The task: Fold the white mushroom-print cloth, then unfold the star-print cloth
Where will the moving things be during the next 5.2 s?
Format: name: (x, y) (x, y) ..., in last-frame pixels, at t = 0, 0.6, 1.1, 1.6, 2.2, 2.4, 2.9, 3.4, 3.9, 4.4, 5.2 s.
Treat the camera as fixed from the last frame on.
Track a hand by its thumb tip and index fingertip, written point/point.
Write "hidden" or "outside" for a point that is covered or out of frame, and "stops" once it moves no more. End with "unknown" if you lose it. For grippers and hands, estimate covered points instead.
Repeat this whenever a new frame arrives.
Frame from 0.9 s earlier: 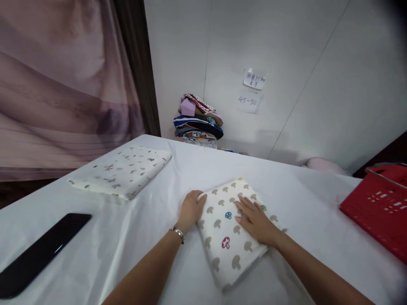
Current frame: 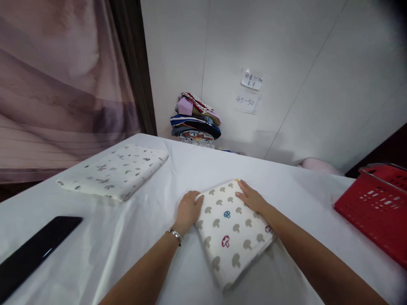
white mushroom-print cloth: (233, 226) (234, 227) (250, 229) (249, 232) (248, 227) (248, 228) (245, 228) (246, 227) (247, 228) (259, 233) (261, 238)
left hand: (201, 196)/(201, 195) (201, 197)/(201, 196) (213, 225)/(211, 222) (214, 230)/(211, 221) (214, 231)/(212, 222) (214, 231)/(212, 223) (215, 230)/(212, 223) (215, 230)/(212, 224) (214, 228)/(212, 222) (246, 289)/(239, 282) (239, 304)/outside
right hand: (237, 193)/(238, 182) (257, 208)/(261, 198) (261, 196)/(259, 184) unknown

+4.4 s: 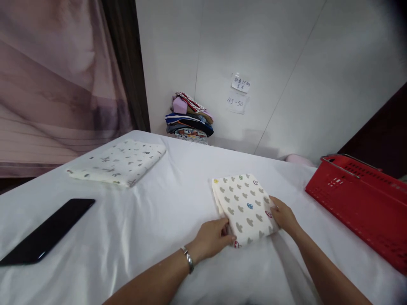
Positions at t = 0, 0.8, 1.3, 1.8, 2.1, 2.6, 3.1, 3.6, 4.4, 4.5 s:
white mushroom-print cloth: (245, 206) (245, 207) (248, 204) (247, 204) (246, 203) (248, 203) (242, 204) (224, 195) stops
left hand: (234, 239)/(229, 237) (228, 249)/(228, 253) (216, 191)/(214, 186) (222, 177)/(218, 174) (219, 179)/(216, 177) (221, 181)/(210, 174) unknown
right hand: (274, 206)/(268, 197) (232, 227)/(227, 211) (225, 245)/(221, 223) (224, 249)/(217, 228) (225, 244)/(216, 228) (227, 250)/(219, 230) (265, 203)/(265, 193) (253, 207)/(250, 199) (250, 210)/(247, 210) (252, 209)/(247, 208)

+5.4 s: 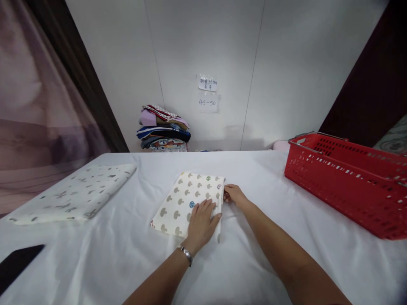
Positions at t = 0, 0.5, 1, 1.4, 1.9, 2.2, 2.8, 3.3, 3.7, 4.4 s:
white mushroom-print cloth: (192, 203) (191, 203) (192, 204) (191, 204) (192, 204) (191, 203) (193, 204) (186, 193) (186, 193) (182, 196)
left hand: (218, 214)/(216, 205) (218, 216)/(216, 205) (218, 217)/(217, 205) (218, 218)/(217, 205) (218, 218)/(217, 205) (218, 218)/(217, 205) (217, 243)/(221, 219) (153, 224)/(157, 210) (160, 210)/(154, 204) (200, 193)/(199, 190)
right hand: (222, 187)/(222, 190) (223, 185)/(223, 187) (223, 183)/(223, 182) (224, 180)/(222, 181) (224, 180)/(222, 180) (220, 180)/(220, 182) (222, 183)/(218, 179) (217, 192)/(214, 188) (210, 195)/(210, 181) (212, 188)/(209, 187)

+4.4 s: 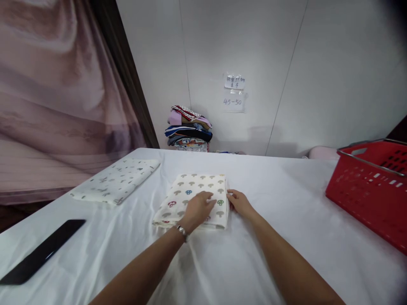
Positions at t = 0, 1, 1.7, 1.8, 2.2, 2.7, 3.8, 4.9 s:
left hand: (213, 200)/(212, 195) (223, 190)/(223, 191) (224, 197)/(229, 197) (224, 197)/(228, 195) (225, 198)/(227, 193) (230, 207)/(228, 195) (160, 224)/(166, 214) (156, 222)/(157, 228)
right hand: (227, 195)/(224, 193) (228, 197)/(223, 191) (229, 199)/(223, 192) (229, 199)/(223, 192) (230, 191)/(227, 183) (225, 196)/(222, 188) (199, 237)/(190, 223) (206, 221)/(197, 214)

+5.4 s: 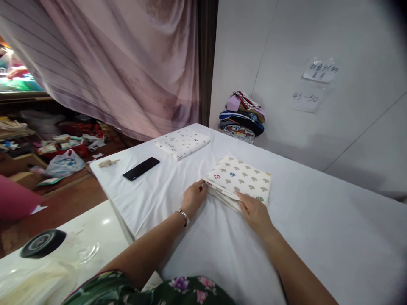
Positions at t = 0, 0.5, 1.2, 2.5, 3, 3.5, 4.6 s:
white mushroom-print cloth: (238, 180) (239, 181) (237, 180) (235, 182) (235, 183) (231, 180) (229, 182)
right hand: (242, 202)/(236, 194) (241, 202)/(236, 194) (244, 196)/(240, 193) (223, 166)/(227, 161) (223, 166)/(227, 160) (222, 194)/(221, 185) (227, 203)/(224, 197)

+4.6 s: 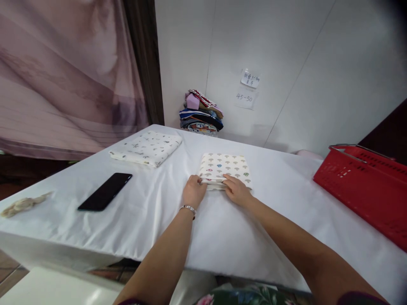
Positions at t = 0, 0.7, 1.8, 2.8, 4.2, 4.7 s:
left hand: (202, 184)/(202, 184) (202, 183)/(202, 184) (201, 181)/(200, 179) (219, 174)/(218, 174) (217, 177)/(218, 173) (226, 178)/(219, 175)
right hand: (227, 187)/(222, 183) (226, 187)/(220, 184) (224, 184)/(220, 183) (224, 187)/(222, 187) (220, 188)/(218, 187) (237, 189)/(236, 188)

